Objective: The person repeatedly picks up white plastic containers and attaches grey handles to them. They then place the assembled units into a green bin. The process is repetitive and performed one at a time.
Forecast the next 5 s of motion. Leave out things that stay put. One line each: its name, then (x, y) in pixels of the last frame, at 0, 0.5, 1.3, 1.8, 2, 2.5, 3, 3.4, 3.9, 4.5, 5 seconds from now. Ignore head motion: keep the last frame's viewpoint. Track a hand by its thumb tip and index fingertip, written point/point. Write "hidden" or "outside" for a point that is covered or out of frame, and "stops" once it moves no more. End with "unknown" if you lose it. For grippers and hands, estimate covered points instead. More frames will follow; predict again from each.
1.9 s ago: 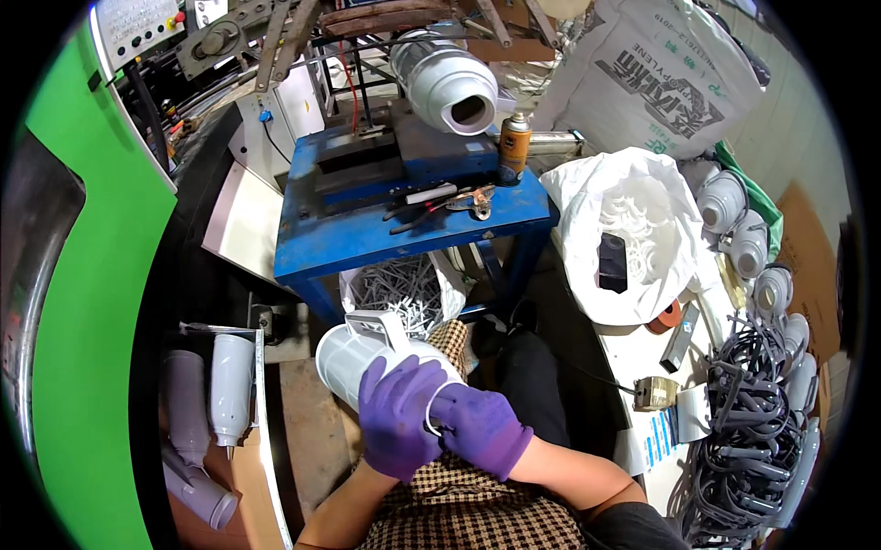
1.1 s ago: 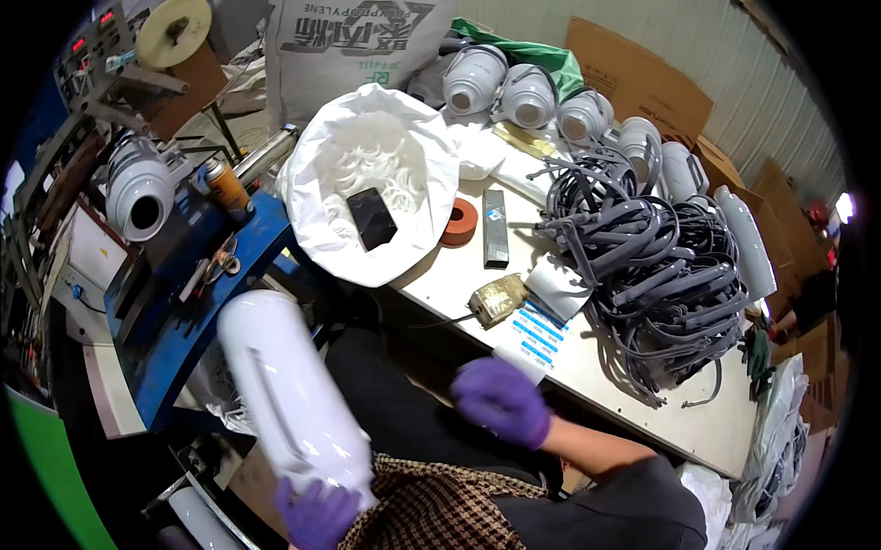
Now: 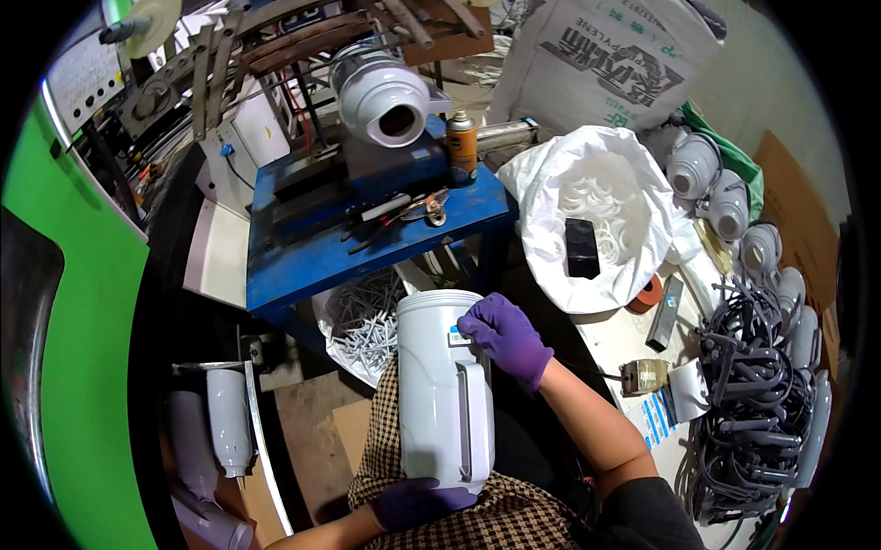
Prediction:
white plastic jug: (443, 389) (399, 389) (364, 163) (376, 78) (380, 84) (381, 98) stops
white plastic jug: (380, 96) (380, 96) (465, 396) (450, 395) (458, 397) (460, 388) (415, 362) (445, 407) (482, 423) (444, 423) (453, 427)
grey curved handle: hidden hidden hidden hidden hidden hidden hidden (836, 270) (539, 233) (431, 223) (339, 446)
small blue and white sticker: (458, 334) (431, 319) (417, 87) hidden hidden hidden hidden hidden hidden hidden hidden
left hand: (443, 498)/(474, 501) (375, 479)/(348, 427) (357, 283)/(324, 222) (390, 128)/(410, 104) (392, 135)/(412, 106) (492, 509)/(550, 508) (413, 460)/(415, 410) (402, 304)/(396, 283) (439, 315)/(463, 293) (335, 286)/(395, 333) (409, 313)/(413, 327)
right hand: (464, 324)/(471, 328) (439, 316)/(456, 274) (498, 495)/(510, 482) (518, 500)/(513, 491) (568, 439)/(574, 432) (646, 352)/(650, 341) (762, 326)/(768, 318) (807, 265)/(806, 261) (441, 268)/(423, 255) (491, 291)/(471, 288) (465, 414)/(458, 397)

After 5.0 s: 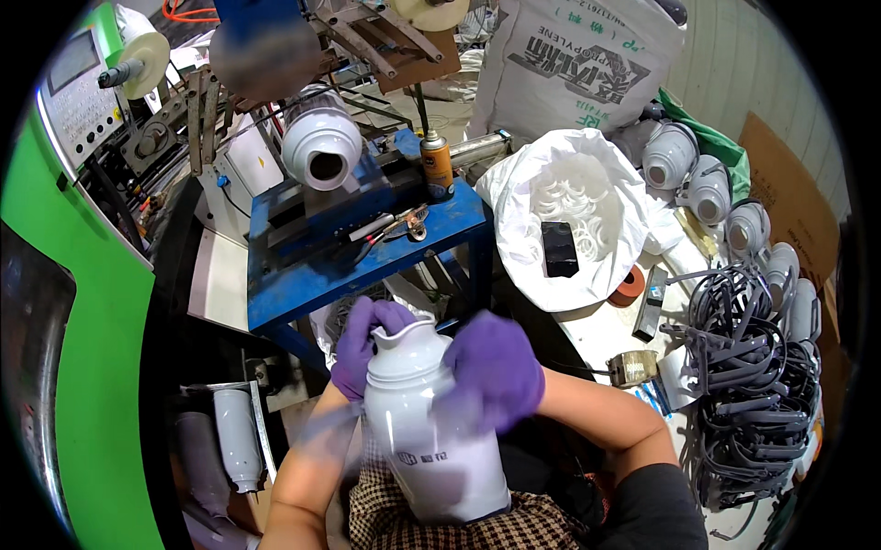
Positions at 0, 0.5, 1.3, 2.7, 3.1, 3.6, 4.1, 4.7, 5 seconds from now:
white plastic jug: (432, 419) (454, 410) (454, 425) hidden hidden (770, 228) stops
white plastic jug: (238, 437) (238, 437) (238, 437) (246, 438) (231, 449) (318, 429) (328, 404) (346, 339) (332, 364)
grey curved handle: (324, 433) (422, 234) (574, 444) hidden hidden hidden hidden (789, 217) (789, 217)
left hand: (387, 318)/(393, 332) (382, 288)/(422, 299) (438, 436)/(451, 406) (247, 490)/(262, 492) (233, 482)/(229, 485) (394, 448)/(343, 417) (416, 439)/(403, 400) (357, 358)/(306, 327) (321, 405)/(237, 381)
right hand: (436, 402)/(429, 388) (481, 304)/(477, 286) (500, 294)/(441, 299) unknown

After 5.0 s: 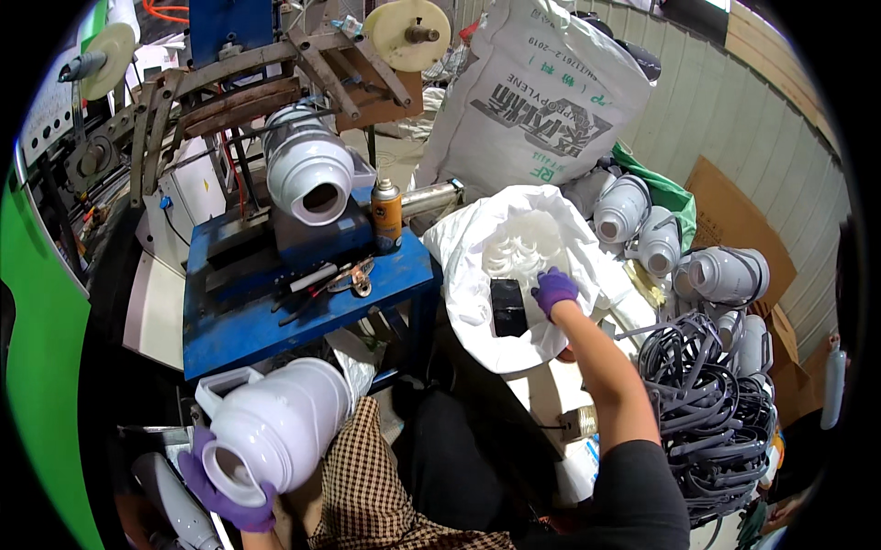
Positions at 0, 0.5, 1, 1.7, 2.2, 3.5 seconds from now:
white plastic jug: (275, 429) (281, 465) (279, 477) (312, 454) (387, 443) (399, 456)
white plastic ring: hidden hidden (399, 453) (350, 479) hidden hidden
left hand: (268, 475)/(178, 445) (308, 494)/(248, 463) (340, 491)/(285, 447) (378, 491)/(347, 448) (387, 539)/(386, 531) (404, 539)/(435, 540)
right hand: (536, 287)/(541, 279) (541, 280)/(543, 272) (411, 479)/(391, 452) (356, 500)/(350, 491) (617, 481)/(633, 462) (467, 409)/(464, 406)

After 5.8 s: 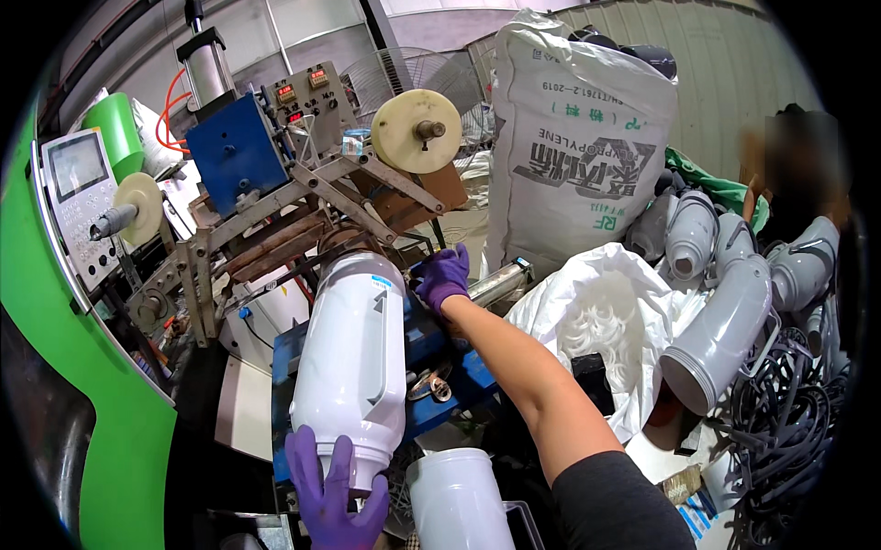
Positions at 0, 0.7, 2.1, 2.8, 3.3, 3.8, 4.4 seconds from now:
white plastic jug: (458, 505) (458, 505) (476, 527) outside outside outside outside
white plastic jug: (351, 364) (360, 362) (362, 287) stops
grey curved handle: hidden hidden hidden hidden (506, 407) (383, 436) (371, 418)
left hand: (374, 489)/(345, 441) (380, 470)/(332, 415) outside (406, 472)/(407, 458) (399, 510)/(450, 489) (319, 496)/(378, 524) (365, 480)/(408, 500)
right hand: (416, 286)/(418, 278) (421, 299)/(422, 278) (652, 460)/(657, 448) unknown

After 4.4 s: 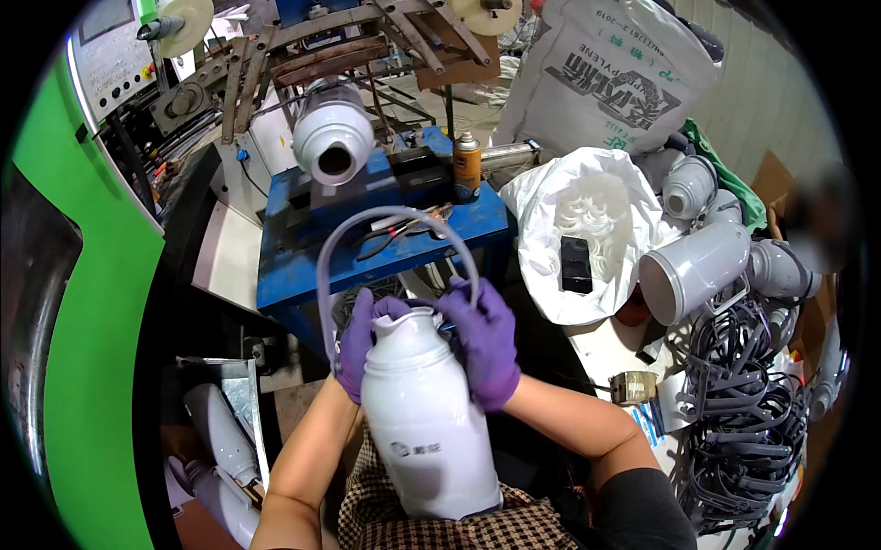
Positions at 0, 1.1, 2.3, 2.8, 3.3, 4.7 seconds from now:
white plastic jug: (429, 417) (510, 399) hidden hidden hidden hidden
white plastic jug: (333, 132) (333, 132) (333, 132) (333, 132) (428, 219) (451, 401)
white plastic jug: (695, 268) (695, 268) (710, 285) (395, 423) (258, 325) (403, 95)
grey curved handle: (392, 212) (543, 490) hidden hidden hidden hidden
left hand: (364, 288)/(405, 312) (427, 436)/(437, 402) (383, 421)/(391, 405) (287, 437)/(297, 402) (243, 435)/(232, 405) (429, 178)/(447, 134)
right hand: (449, 318)/(445, 307) (565, 309)/(549, 293) (716, 382)/(723, 359) (493, 372)/(450, 359) (477, 329)/(484, 312) (608, 364)/(613, 351)

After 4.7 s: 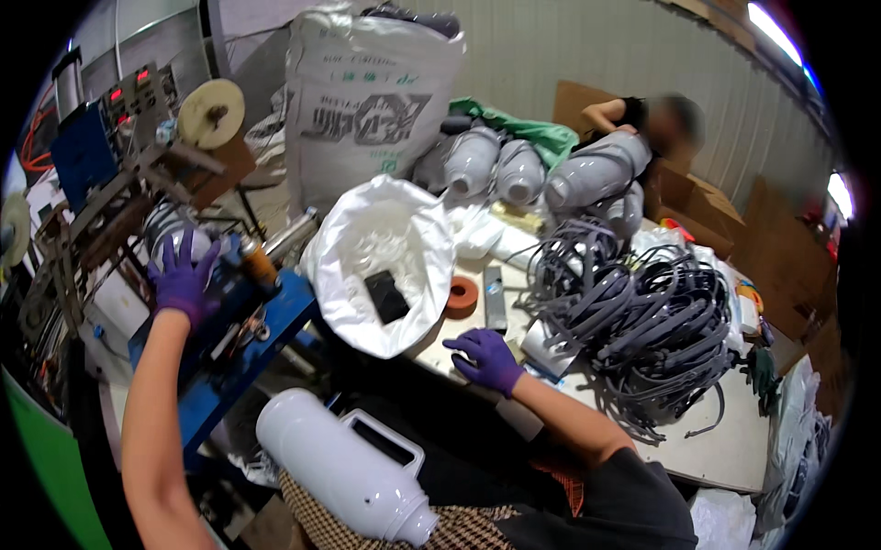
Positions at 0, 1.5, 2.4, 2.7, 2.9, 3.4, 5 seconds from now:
white plastic jug: (344, 467) (335, 493) (330, 495) (338, 483) (342, 488) (353, 470) (325, 488)
white plastic jug: (176, 236) (124, 301) stops
grey curved handle: hidden (601, 216) (250, 533) (221, 332) (245, 402) (251, 339) (217, 369)
left hand: (221, 299)/(219, 254) (224, 424)/(231, 427) (256, 432)/(273, 410) (268, 420)/(279, 400) (270, 421)/(279, 391) (192, 481)/(189, 438) (221, 414)/(255, 403)
right hand: (458, 362)/(454, 349) (623, 242)/(622, 227) (311, 471)/(309, 463) (297, 396)/(299, 401) (310, 422)/(309, 415) (328, 370)/(308, 371) (268, 393)/(261, 399)

